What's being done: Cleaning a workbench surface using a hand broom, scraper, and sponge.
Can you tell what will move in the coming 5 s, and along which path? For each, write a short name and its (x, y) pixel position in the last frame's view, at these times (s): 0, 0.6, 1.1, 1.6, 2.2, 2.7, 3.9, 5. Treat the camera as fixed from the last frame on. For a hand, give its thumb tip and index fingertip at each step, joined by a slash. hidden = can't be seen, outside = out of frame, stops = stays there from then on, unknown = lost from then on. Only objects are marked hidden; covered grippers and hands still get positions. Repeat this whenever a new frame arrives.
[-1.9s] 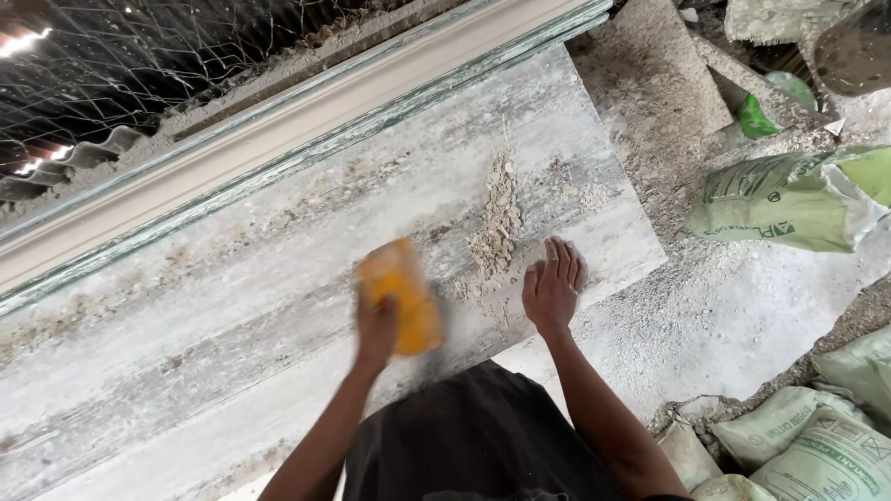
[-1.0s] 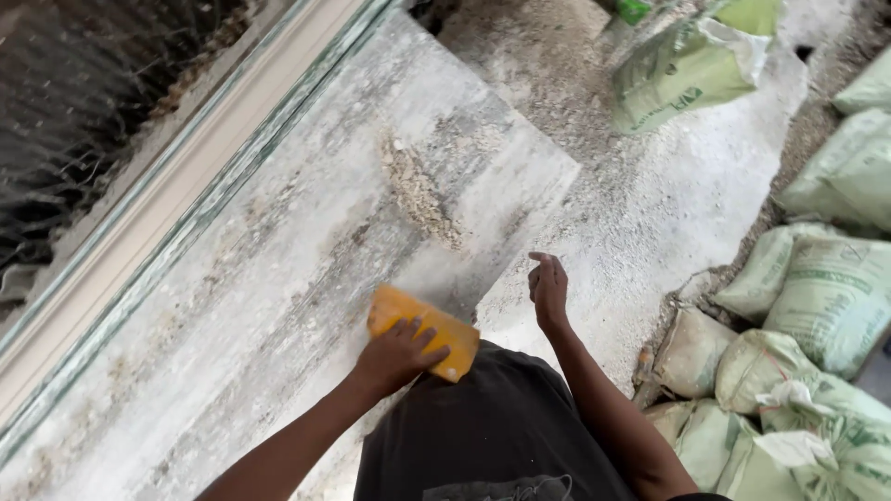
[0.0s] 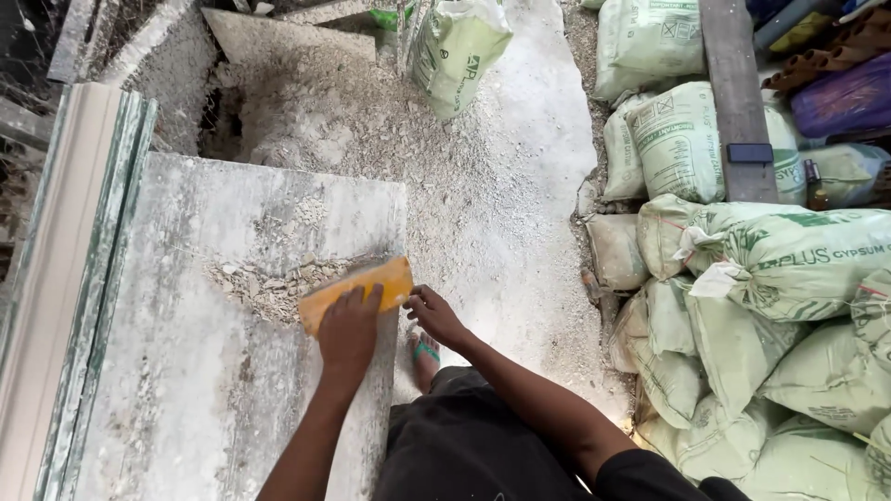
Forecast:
orange plastic scraper: (356, 292) (350, 275) (373, 245) (393, 224) (328, 391) (331, 265) (324, 226) (326, 216)
pile of plaster crumbs: (278, 288) (272, 285) (284, 290) (284, 290) (284, 290) (286, 245) hidden hidden
left hand: (368, 304)/(377, 289) (360, 283)/(370, 271) (384, 249)/(391, 242) (405, 229)/(405, 225) (339, 414)/(340, 381) (343, 268)/(346, 261) (335, 224)/(336, 219) (328, 221)/(335, 219)
right hand: (410, 297)/(406, 297) (405, 298)/(403, 292) (415, 281)/(409, 278) (420, 256)/(417, 250) (410, 255)/(424, 243) (402, 261)/(422, 241) (389, 250)/(394, 213) (374, 241)/(381, 209)

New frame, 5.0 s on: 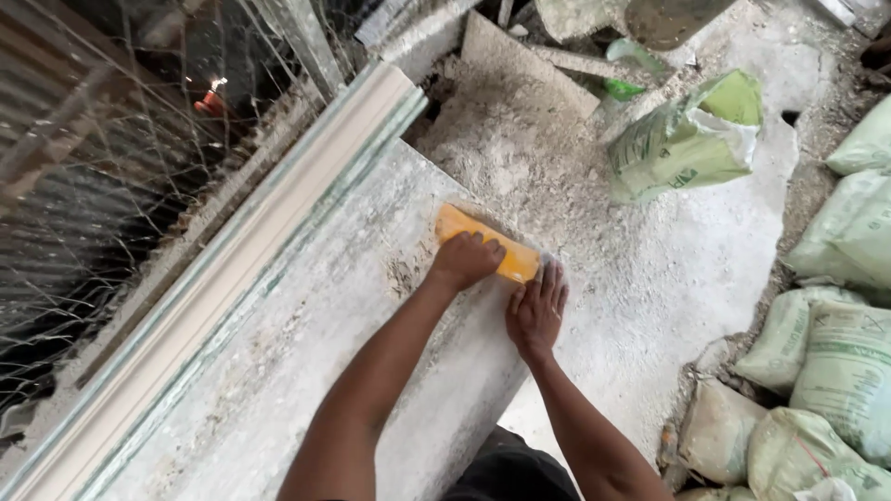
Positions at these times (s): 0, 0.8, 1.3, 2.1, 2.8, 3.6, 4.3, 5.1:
orange plastic scraper: (487, 244) (490, 230) (369, 396) (412, 265) (412, 228) (364, 316) (433, 339) outside
left hand: (487, 250)/(493, 250) (498, 240)/(499, 236) (373, 412)/(381, 401) (412, 285)/(425, 276) (412, 243)/(427, 238) (363, 333)/(364, 330) (428, 348)/(407, 327) outside
right hand: (520, 292)/(541, 267) (516, 287)/(536, 262) (515, 296)/(524, 264) (516, 293)/(515, 262) (515, 287)/(517, 256) (512, 280)/(505, 253) (424, 320)/(425, 304) outside

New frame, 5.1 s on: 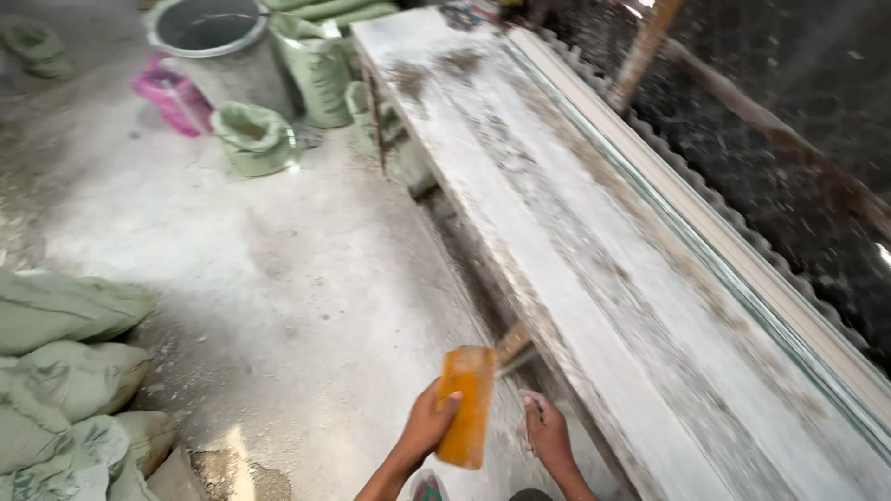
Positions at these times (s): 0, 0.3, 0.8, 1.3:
orange plastic scraper: (466, 406) (375, 363) (376, 141) outside
left hand: (454, 399)/(460, 387) (355, 362)/(353, 358) (348, 133)/(351, 142) outside
right hand: (527, 403)/(520, 396) (447, 314)/(444, 316) (446, 138)/(440, 142) (473, 56)/(470, 62)

